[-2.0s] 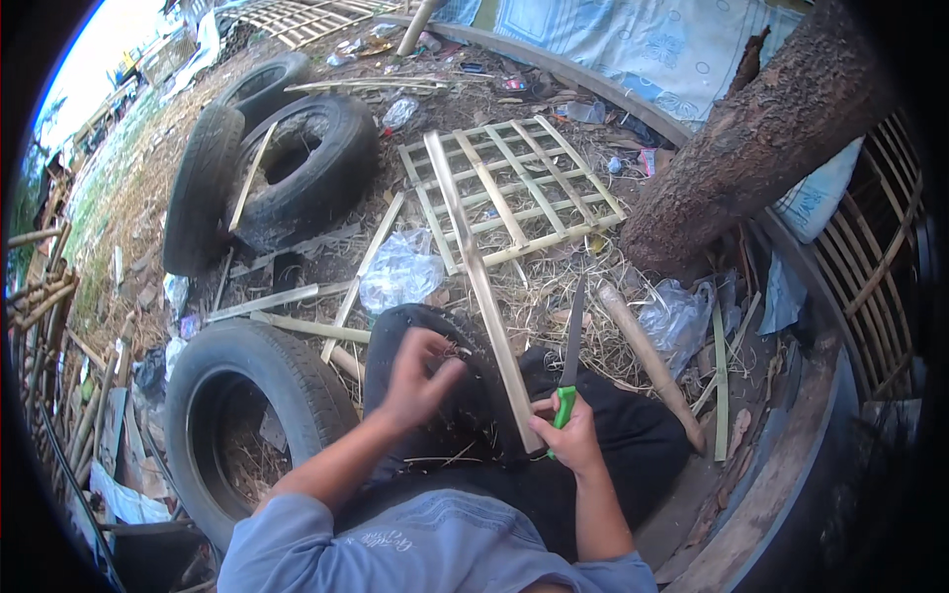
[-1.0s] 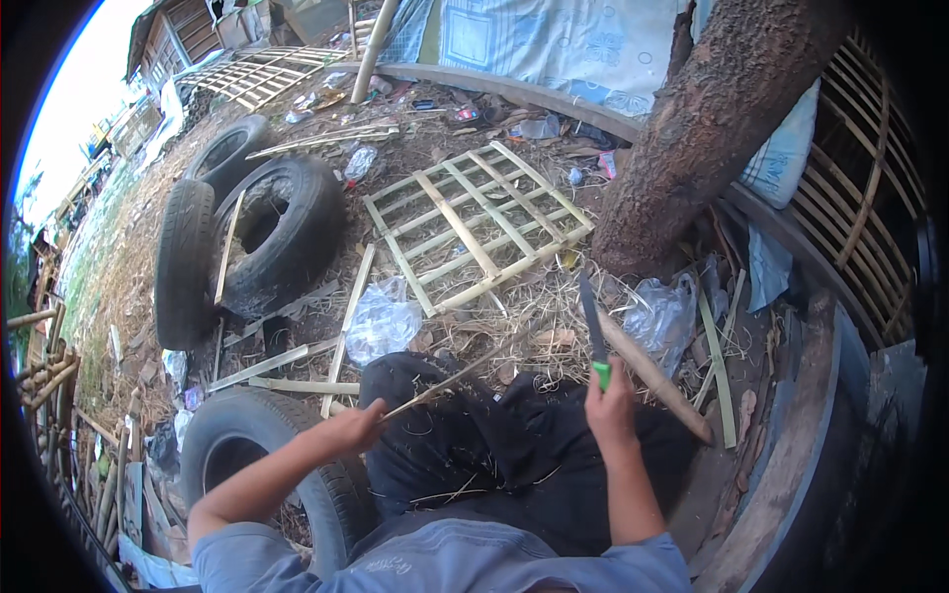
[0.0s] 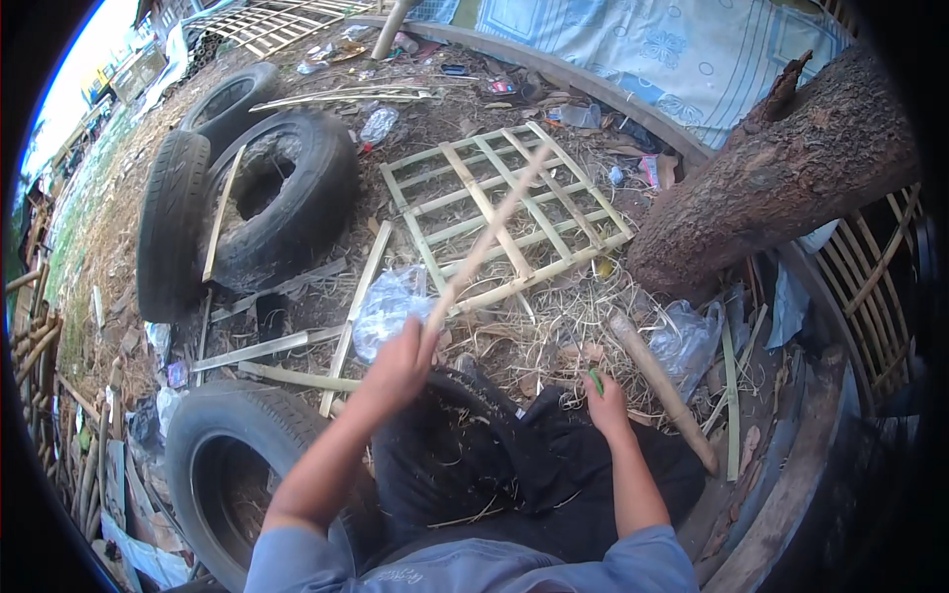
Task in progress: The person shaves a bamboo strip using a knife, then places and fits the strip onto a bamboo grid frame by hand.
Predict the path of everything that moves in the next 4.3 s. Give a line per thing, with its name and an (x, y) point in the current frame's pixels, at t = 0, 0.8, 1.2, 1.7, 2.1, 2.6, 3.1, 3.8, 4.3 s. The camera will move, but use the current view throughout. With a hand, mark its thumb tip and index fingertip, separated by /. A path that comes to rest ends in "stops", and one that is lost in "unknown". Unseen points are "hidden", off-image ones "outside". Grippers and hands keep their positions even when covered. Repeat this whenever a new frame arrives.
shaved bamboo strip: (480, 251) (486, 206) (483, 203) (474, 212) (474, 212) (479, 210) (462, 195) stops
green-handled knife: (595, 377) (566, 370) (560, 373) (583, 360) (570, 341) stops
left hand: (439, 338)/(424, 334) (475, 246)/(458, 236) (464, 265)/(454, 234) (539, 351)/(535, 327) (543, 301)/(534, 283) (540, 289)/(532, 275) (537, 287)/(530, 273) (527, 287)/(522, 268) (526, 296)/(522, 272)
right hand: (585, 376)/(590, 381) (562, 388)/(568, 390) (555, 386)/(563, 386) (584, 386)/(596, 379) (508, 307)/(516, 298) (456, 250)/(463, 255) (444, 239)/(444, 244) (443, 240)/(444, 248) (482, 304)/(485, 300)

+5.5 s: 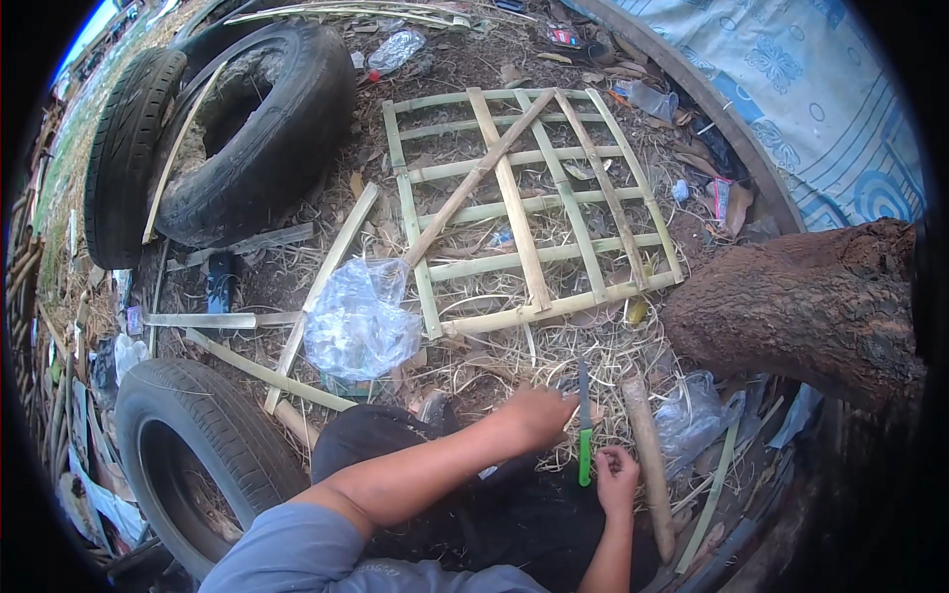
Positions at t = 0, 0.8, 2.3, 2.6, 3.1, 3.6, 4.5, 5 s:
shaved bamboo strip: (477, 175) (477, 175) (473, 167) (482, 165) (493, 171) (484, 172) (583, 240) (611, 435)
left hand: (561, 437)/(566, 404) (570, 451)/(584, 414) (576, 419)/(587, 376) (575, 418)/(587, 374) (576, 417)/(586, 373) (574, 417)/(583, 374) (528, 365)/(517, 300) (527, 482)/(540, 460)
right hand: (598, 454)/(598, 453) (597, 454)/(598, 453) (449, 202)/(450, 215) (463, 193)/(460, 202) (477, 195)/(473, 206) (473, 195)/(472, 206) (540, 323)/(539, 322) (563, 480)/(569, 464)

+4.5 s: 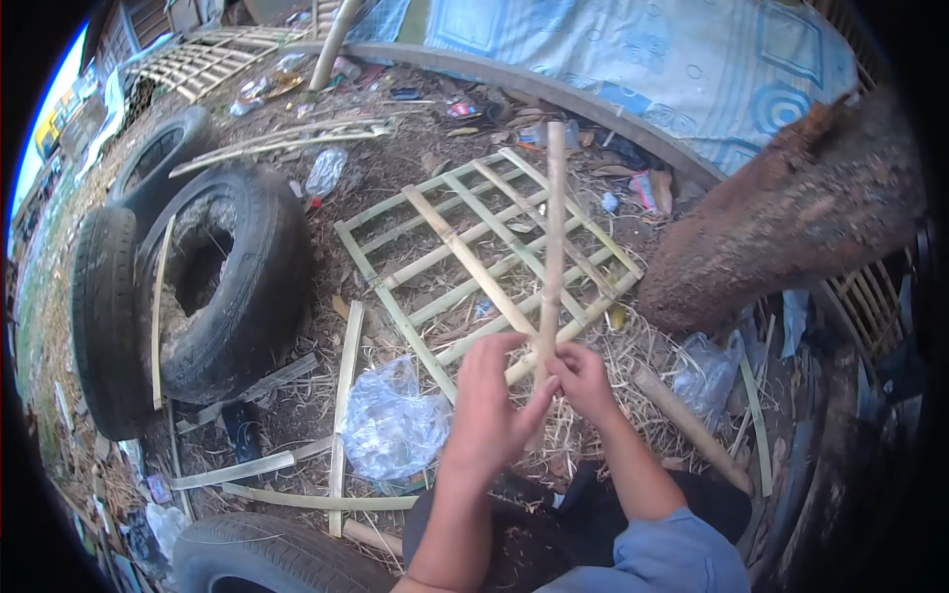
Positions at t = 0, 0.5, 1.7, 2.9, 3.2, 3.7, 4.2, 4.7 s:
shaved bamboo strip: (553, 282) (650, 414) (514, 527) (511, 506) (511, 510) (515, 502) (511, 494) (507, 494)
green-handled knife: (622, 418) (622, 418) (626, 393) (559, 431) (554, 416) (570, 408) (582, 396) (565, 409)
left hand: (558, 388)/(530, 344) (597, 484)/(598, 464) (444, 580)/(434, 572) (446, 564)/(432, 563) (445, 564)/(433, 564) stops
right hand: (546, 360)/(544, 360) (625, 468)/(623, 455) (634, 437)/(620, 438) (572, 475)/(573, 476) (568, 464)/(568, 470) (586, 450)/(583, 454) (592, 442)/(591, 447) (587, 438)/(586, 442)

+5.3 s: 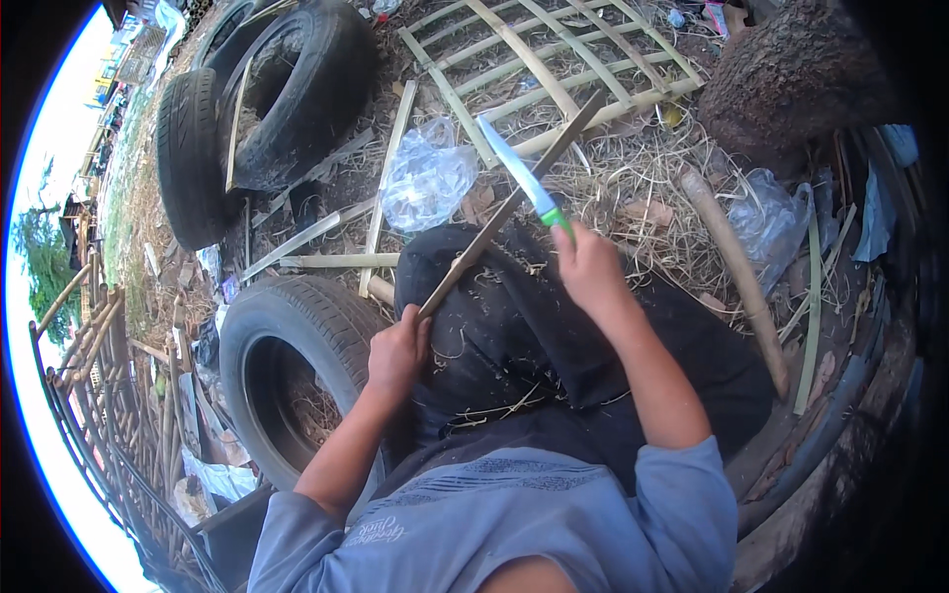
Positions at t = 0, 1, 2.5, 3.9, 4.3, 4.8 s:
shaved bamboo strip: (492, 227) (491, 226) (492, 230) (489, 211) (470, 169) (508, 190)
green-handled knife: (534, 190) (473, 248) (499, 222) (558, 236) (582, 281) (639, 285)
left hand: (430, 318)/(419, 317) (431, 315)/(420, 313) (433, 314)/(423, 311) (434, 314)/(442, 328) (499, 296)/(520, 304) (461, 237)/(430, 182)
right hand: (564, 222)/(573, 235) (516, 260)/(531, 269) (534, 251)/(545, 264) (553, 291)/(562, 299) (514, 365)/(546, 345) (565, 371)/(598, 351)

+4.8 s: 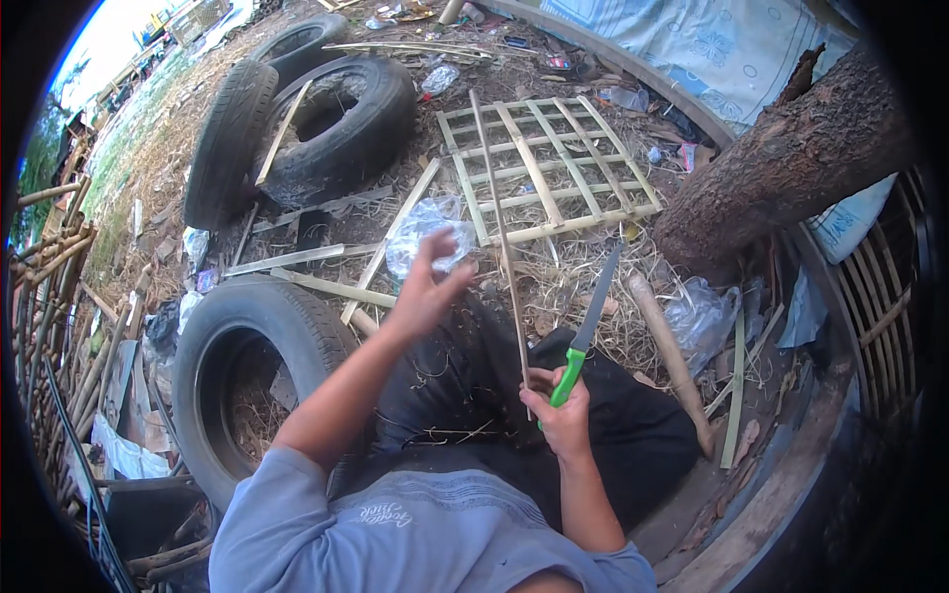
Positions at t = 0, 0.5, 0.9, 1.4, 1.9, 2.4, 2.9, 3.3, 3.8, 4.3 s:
shaved bamboo strip: (506, 252) (466, 310) (505, 324) (468, 331) (467, 334) (466, 340) (466, 337) (465, 336) (468, 334) (485, 240)
green-handled knife: (586, 332) (613, 356) (645, 325) (554, 267) (554, 270) (545, 269) (520, 289) (541, 279) (520, 295) (697, 333)
left hand: (470, 273)/(455, 232) (433, 297)/(417, 274) (432, 344)/(424, 337) (422, 372)/(412, 376) (425, 372)/(413, 376) (426, 374)/(413, 377) (425, 373)/(414, 374) (424, 374)/(413, 376) (424, 372)/(413, 374) (449, 299)/(457, 318)
right hand: (523, 394)/(551, 380) (577, 403)/(593, 392) (614, 356)/(626, 360) (559, 301)/(558, 316) (548, 316)/(549, 335) (542, 314)/(543, 332) (522, 330)/(525, 344) (523, 325)/(526, 345) (519, 332)/(521, 349) (685, 364)/(700, 357)

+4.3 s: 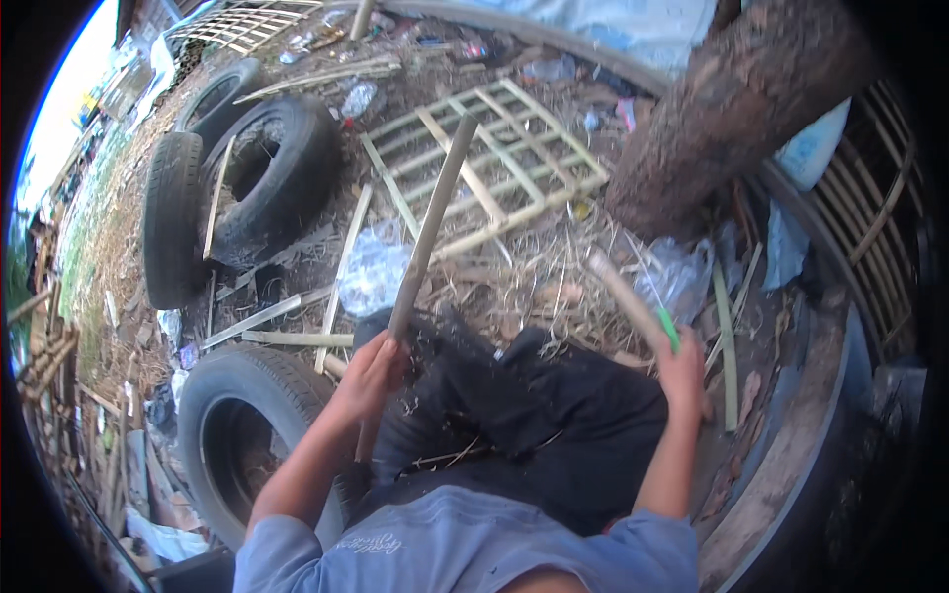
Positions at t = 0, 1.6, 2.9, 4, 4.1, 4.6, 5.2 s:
shaved bamboo strip: (417, 270) (414, 163) hidden (435, 176) stops
left hand: (394, 339)/(408, 354) (426, 183)/(413, 175) (463, 194)/(464, 189) (464, 226)/(458, 210) (460, 226)/(456, 210) (478, 252)/(472, 233) (462, 268)/(464, 265)
right hand: (660, 342)/(676, 330) (450, 226)/(465, 213) (559, 432)/(543, 442) (564, 309)/(571, 301) (569, 302)/(574, 293) (538, 265)/(541, 250) (440, 168)/(442, 169)

